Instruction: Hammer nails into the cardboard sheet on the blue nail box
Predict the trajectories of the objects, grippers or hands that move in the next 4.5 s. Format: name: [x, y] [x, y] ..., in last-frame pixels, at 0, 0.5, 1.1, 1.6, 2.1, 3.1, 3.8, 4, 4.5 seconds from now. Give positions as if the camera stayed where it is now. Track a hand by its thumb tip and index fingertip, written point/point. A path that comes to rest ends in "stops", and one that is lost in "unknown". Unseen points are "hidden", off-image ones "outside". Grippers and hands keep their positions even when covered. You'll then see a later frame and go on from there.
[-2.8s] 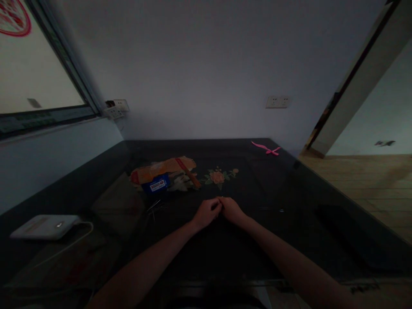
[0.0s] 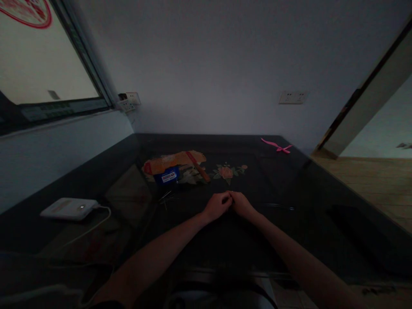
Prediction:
wooden-handled hammer: [202, 173] [202, 173] [201, 172] [202, 172] [238, 187] [267, 196] stops
torn cardboard sheet: [174, 161] [174, 161] [176, 160] [176, 159] [186, 160] [230, 163] stops
blue nail box: [167, 177] [167, 177] [167, 177] [169, 177] [177, 176] [217, 178] stops
left hand: [231, 200]/[232, 206] [230, 198]/[229, 205] [174, 169]/[169, 154] [173, 173]/[168, 159] [182, 172]/[178, 158] [223, 173]/[218, 160] [212, 166]/[210, 154] [182, 182]/[182, 174] [187, 210]/[193, 195]

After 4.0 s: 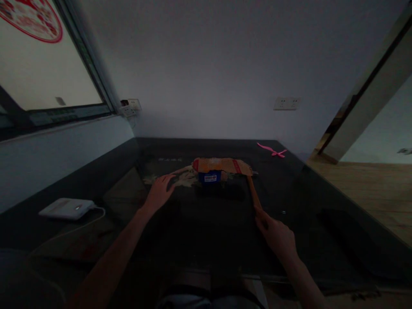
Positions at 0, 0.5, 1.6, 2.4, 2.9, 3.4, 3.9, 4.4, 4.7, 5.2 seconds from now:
torn cardboard sheet: [222, 166] [222, 166] [222, 166] [227, 174] stops
blue nail box: [210, 178] [210, 178] [210, 178] [211, 187] stops
left hand: [175, 184]/[176, 177] [180, 212]/[186, 197] [220, 199]/[226, 184] [218, 184]/[219, 165] [222, 181]/[224, 163] [217, 217]/[225, 204] [215, 224]/[228, 211] [215, 221]/[222, 204] [212, 220]/[218, 203] [209, 217]/[208, 214]

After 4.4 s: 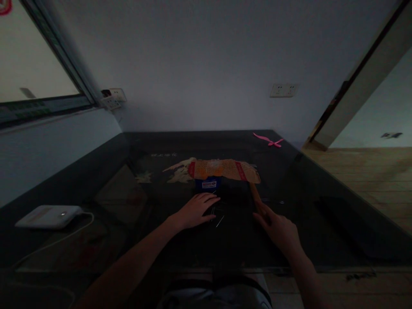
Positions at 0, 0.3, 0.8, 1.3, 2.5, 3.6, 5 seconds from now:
thin steel nail: hidden hidden hidden hidden hidden [210, 203] [198, 178]
left hand: [216, 216]/[222, 199] [212, 215]/[218, 197] [209, 212]/[207, 210] [204, 209]/[204, 210] [210, 210]/[208, 208] [208, 206]/[209, 206] [196, 179]/[195, 178]
right hand: [257, 214]/[259, 202] [260, 211]/[260, 203] [262, 211]/[260, 203] [226, 220]/[224, 221] [220, 205]/[219, 204] [221, 203]/[217, 196] [233, 191]/[230, 185]

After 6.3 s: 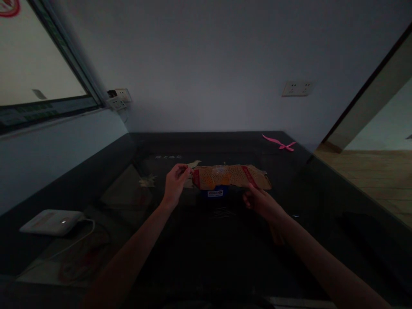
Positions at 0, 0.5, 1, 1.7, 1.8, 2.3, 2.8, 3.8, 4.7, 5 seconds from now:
wooden-handled hammer: [274, 228] [274, 228] [268, 206] [275, 200] [277, 200] [285, 163] [237, 179] [231, 179] [232, 181] [231, 184]
thin steel nail: [190, 167] [203, 164] [204, 166] [205, 167] [205, 167] [204, 170] stops
left hand: [190, 169]/[189, 168] [203, 165]/[201, 164] [205, 168]/[203, 166] [205, 169]/[204, 167] [205, 169]/[204, 167] [205, 171]/[205, 169] stops
right hand: [248, 183]/[244, 191] [253, 201]/[251, 198] [258, 207]/[267, 200] [273, 201]/[271, 195] [273, 198]/[271, 193] [283, 181]/[280, 171] [241, 195]/[234, 183] [235, 196]/[229, 189] [236, 198]/[231, 194] [236, 199]/[231, 195]

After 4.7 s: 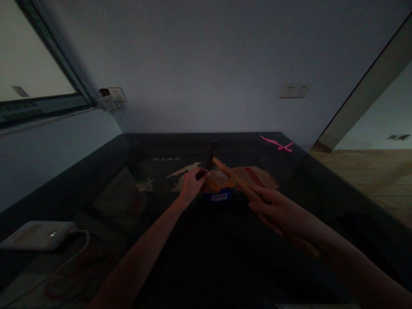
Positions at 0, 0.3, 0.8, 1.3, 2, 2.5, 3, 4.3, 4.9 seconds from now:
wooden-handled hammer: [243, 186] [242, 190] [245, 185] [244, 188] [245, 186] [244, 192] [246, 187] [255, 191] [306, 227]
left hand: [208, 174]/[207, 175] [207, 174]/[207, 175] [208, 173]/[208, 174] [208, 174]/[208, 175] [208, 174]/[208, 175] [208, 175]/[207, 176] [208, 175]/[207, 176] [208, 174]/[207, 175] [228, 217]/[230, 214]
right hand: [247, 204]/[240, 200] [247, 205]/[239, 200] [247, 205]/[239, 196] [247, 206]/[239, 199] [248, 205]/[240, 197] [248, 212]/[238, 199] [248, 208]/[240, 197] [258, 214]/[249, 196] [317, 270]/[302, 241]

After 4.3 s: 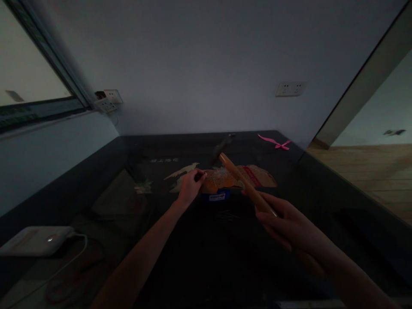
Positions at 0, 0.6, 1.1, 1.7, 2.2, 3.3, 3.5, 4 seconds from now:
wooden-handled hammer: [251, 191] [302, 224] [314, 244] [291, 218] [280, 210] [243, 190] [245, 186] [243, 195]
thin steel nail: hidden hidden hidden [220, 204] [210, 169] [209, 176] stops
left hand: [206, 175]/[205, 176] [226, 216]/[227, 214] [220, 225]/[219, 225] [217, 208]/[220, 206] [210, 170]/[209, 169] [209, 175]/[209, 173] stops
right hand: [254, 213]/[246, 196] [313, 267]/[299, 238] [331, 302]/[315, 257] [301, 260]/[288, 231] [293, 256]/[277, 225] [245, 209]/[237, 199] [246, 210]/[237, 198] [247, 214]/[239, 207]

